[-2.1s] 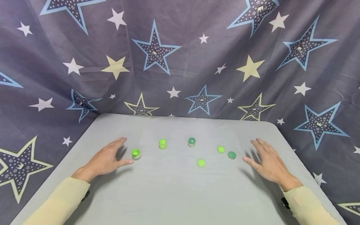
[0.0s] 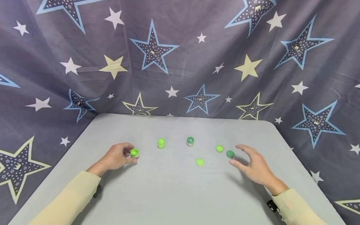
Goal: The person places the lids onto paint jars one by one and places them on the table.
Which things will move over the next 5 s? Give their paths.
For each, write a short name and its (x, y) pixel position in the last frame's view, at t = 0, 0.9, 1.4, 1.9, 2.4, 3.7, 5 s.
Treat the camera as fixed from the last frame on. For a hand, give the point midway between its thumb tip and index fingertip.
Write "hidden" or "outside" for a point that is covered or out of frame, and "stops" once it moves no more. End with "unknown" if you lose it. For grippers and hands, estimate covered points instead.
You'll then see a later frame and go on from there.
lime green paint jar: (134, 153) (134, 153) (139, 153) (145, 155) (150, 158) (154, 162) (155, 162)
left hand: (132, 154) (132, 155) (137, 155) (143, 158) (148, 161) (151, 164) (152, 165)
right hand: (228, 153) (222, 153) (221, 152) (218, 152) (213, 153) (202, 158) (197, 160)

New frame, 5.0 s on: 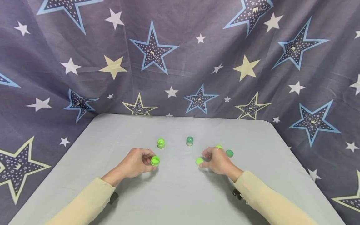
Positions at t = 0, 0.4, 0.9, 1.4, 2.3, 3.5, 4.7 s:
lime green paint jar: (155, 161) (156, 161) (156, 162) (158, 163) (162, 165) (167, 166) (173, 168)
lime green jar lid: (200, 161) (199, 161) (200, 161) (199, 161) (198, 162) (194, 164) (188, 165)
left hand: (152, 164) (152, 164) (153, 165) (154, 166) (159, 168) (164, 169) (170, 170)
right hand: (196, 159) (195, 161) (194, 162) (194, 162) (192, 162) (188, 164) (182, 167)

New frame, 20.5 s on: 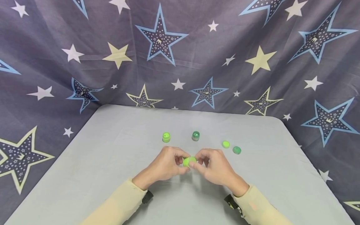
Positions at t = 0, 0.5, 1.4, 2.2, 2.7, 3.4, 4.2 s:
lime green paint jar: (187, 162) (187, 162) (188, 162) (187, 162) (187, 161) (180, 158) (164, 151)
lime green jar lid: (192, 160) (192, 160) (193, 161) (193, 161) (191, 159) (182, 155) (165, 148)
left hand: (186, 165) (186, 165) (186, 165) (186, 165) (185, 163) (177, 159) (162, 153)
right hand: (188, 162) (189, 163) (188, 163) (187, 163) (189, 156) (192, 156) (199, 155)

